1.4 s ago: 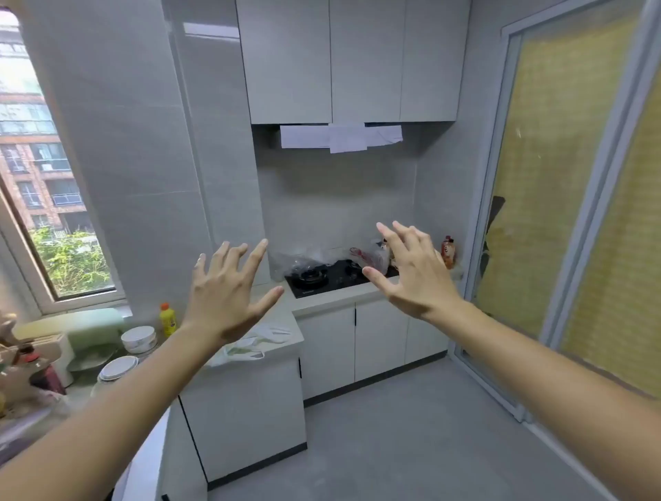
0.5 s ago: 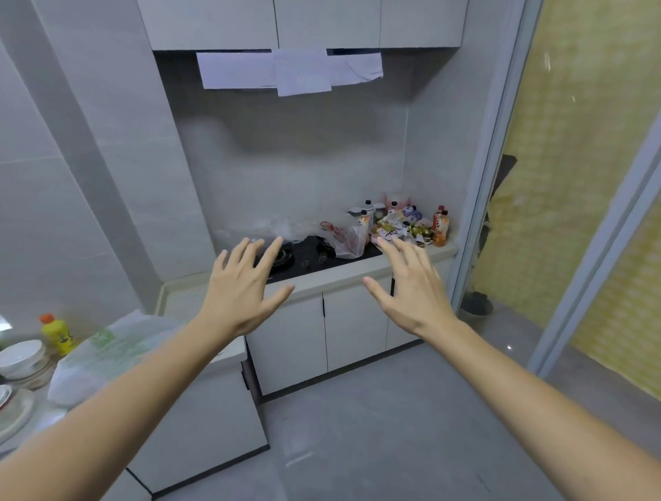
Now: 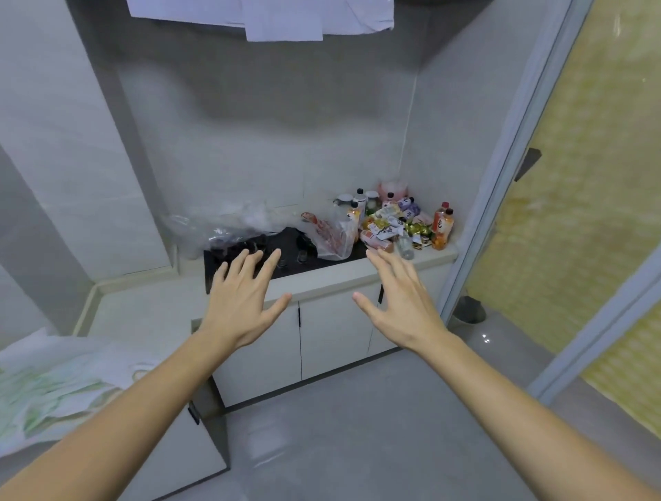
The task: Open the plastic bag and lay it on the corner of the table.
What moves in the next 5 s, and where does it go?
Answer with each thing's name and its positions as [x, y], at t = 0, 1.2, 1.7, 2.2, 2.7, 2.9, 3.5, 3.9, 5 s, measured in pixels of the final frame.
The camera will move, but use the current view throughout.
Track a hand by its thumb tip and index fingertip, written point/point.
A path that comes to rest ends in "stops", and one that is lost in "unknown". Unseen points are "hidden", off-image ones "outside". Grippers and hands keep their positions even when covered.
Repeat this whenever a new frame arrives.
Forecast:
clear plastic bag with red print: [327, 233] [327, 233] [327, 233] [325, 230] [324, 214] [325, 220] [321, 234] [308, 224] [305, 241]
left hand: [288, 290]/[274, 251] [314, 211]/[303, 201] [310, 218]/[298, 213] [306, 222]/[297, 221] [301, 209]/[294, 190] [298, 210]/[299, 208] [300, 213]/[301, 212] [290, 205]/[286, 206] [283, 224]/[284, 221]
right hand: [355, 289]/[371, 247] [335, 197]/[337, 185] [326, 205]/[326, 197] [322, 203]/[323, 202] [340, 197]/[329, 185] [346, 204]/[342, 203] [317, 209]/[310, 207] [320, 195]/[326, 191] [325, 226]/[330, 228]

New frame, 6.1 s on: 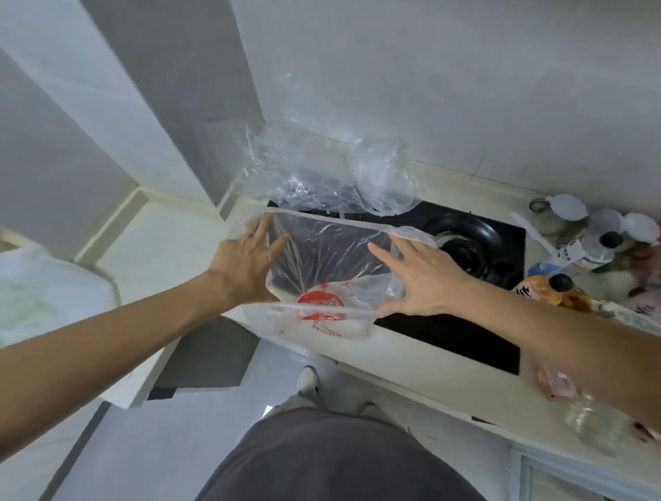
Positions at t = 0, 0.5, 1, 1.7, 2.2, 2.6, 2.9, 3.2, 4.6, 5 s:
clear plastic bag with red print: [328, 274] [199, 278] [121, 251] [151, 252] [143, 245] [139, 244] [134, 242] [153, 251] [171, 257] [164, 247]
left hand: [291, 299]/[299, 227] [162, 303]/[134, 223] [90, 283]/[71, 221] [125, 276]/[124, 229] [111, 248]/[125, 221] [87, 241]/[102, 226] [69, 237]/[83, 224] [112, 243]/[129, 230] [135, 274]/[142, 235] [122, 253]/[135, 244]
right hand: [371, 312]/[367, 239] [254, 290]/[237, 218] [170, 281]/[169, 230] [182, 283]/[181, 247] [188, 255]/[179, 244] [182, 244]/[181, 230] [179, 248]/[181, 235] [186, 249]/[185, 242] [199, 279]/[215, 234] [193, 260]/[174, 242]

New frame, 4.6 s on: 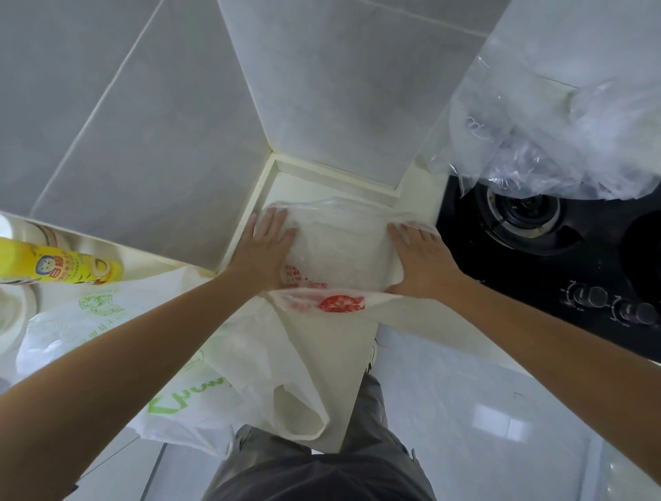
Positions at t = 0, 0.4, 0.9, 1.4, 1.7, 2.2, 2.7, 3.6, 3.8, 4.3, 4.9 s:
left hand: [297, 282]/[291, 226] [283, 258]/[297, 245] [297, 273]/[282, 253] [292, 274]/[290, 229] [288, 268]/[296, 236] [296, 276]/[286, 243] [299, 278]/[290, 230] [302, 289]/[302, 227] [304, 290]/[301, 231] [301, 286]/[289, 224] [300, 275]/[291, 235]
right hand: [384, 289]/[393, 225] [378, 267]/[352, 242] [378, 285]/[382, 279] [386, 277]/[392, 248] [392, 290]/[379, 248] [395, 282]/[399, 246] [402, 272]/[388, 227] [392, 289]/[392, 230] [394, 286]/[394, 241] [394, 278]/[417, 252] [379, 270]/[383, 236]

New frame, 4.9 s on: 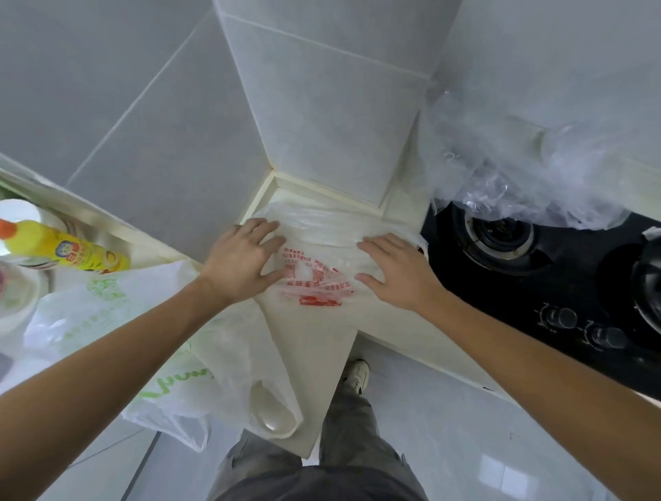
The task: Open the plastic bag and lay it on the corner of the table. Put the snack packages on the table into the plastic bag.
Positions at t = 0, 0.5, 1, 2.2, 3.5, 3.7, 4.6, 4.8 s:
left hand: [284, 274]/[279, 238] [334, 318]/[326, 260] [589, 496]/[591, 403] outside outside outside outside outside
right hand: [356, 275]/[363, 245] [394, 326]/[428, 278] outside outside outside outside outside outside

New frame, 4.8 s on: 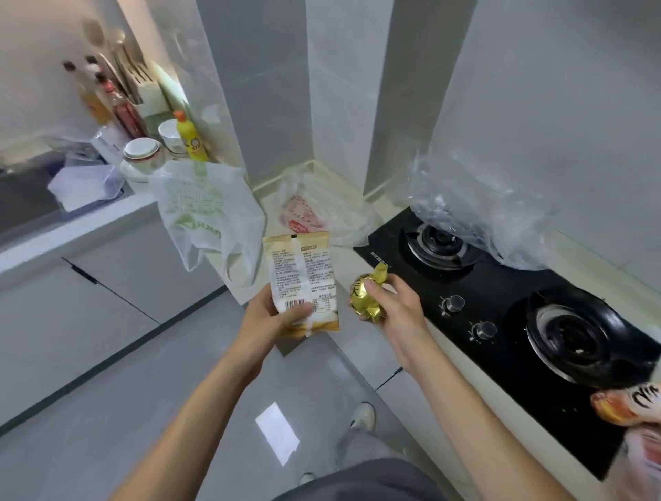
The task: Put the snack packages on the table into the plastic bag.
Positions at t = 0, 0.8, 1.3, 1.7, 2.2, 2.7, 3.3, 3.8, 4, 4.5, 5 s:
yellow and white snack packet: [302, 283] [299, 203] [315, 206] [311, 199] stops
crumpled gold foil wrapper: [368, 295] [336, 206] [335, 212] [340, 214] stops
small gold snack packet: outside outside outside outside outside outside outside outside outside outside [535, 430]
white stick sachet with red logo: hidden hidden hidden hidden hidden outside outside outside outside outside [602, 457]
left hand: [311, 306]/[302, 282] [301, 196]/[298, 193] [306, 202]/[305, 198] [315, 194]/[317, 184] [437, 271]/[449, 248] outside outside outside outside outside [531, 446]/[526, 416]
right hand: [364, 284]/[367, 280] [327, 196]/[335, 198] [332, 213]/[343, 205] [340, 201]/[351, 195] [464, 295]/[496, 287] outside outside outside outside outside [612, 482]/[621, 484]

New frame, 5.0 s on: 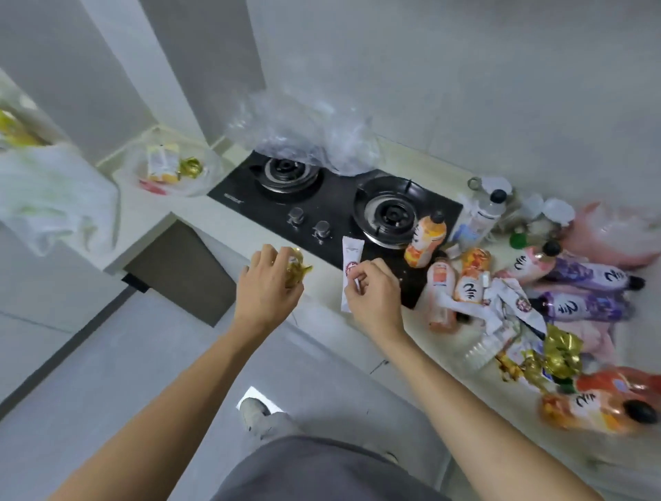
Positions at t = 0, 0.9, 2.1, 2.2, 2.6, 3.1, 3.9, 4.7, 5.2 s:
small gold snack packet: [295, 268] [101, 187] hidden hidden [116, 125] hidden hidden hidden hidden
white stick sachet with red logo: [351, 273] [158, 183] [175, 162] [175, 162] [175, 162] hidden hidden hidden hidden
left hand: [298, 281]/[290, 260] [113, 195]/[102, 187] [140, 148]/[138, 141] [147, 145]/[148, 138] [207, 158]/[220, 139] [330, 260]/[349, 231] [479, 293]/[492, 272] [489, 290]/[489, 275] [479, 286]/[479, 271]
right hand: [354, 286]/[353, 283] [155, 187]/[150, 183] [165, 149]/[171, 145] [168, 148]/[180, 142] [220, 174]/[248, 161] [341, 286]/[383, 273] [511, 332]/[544, 329] [524, 346]/[558, 331] [535, 348]/[564, 328]

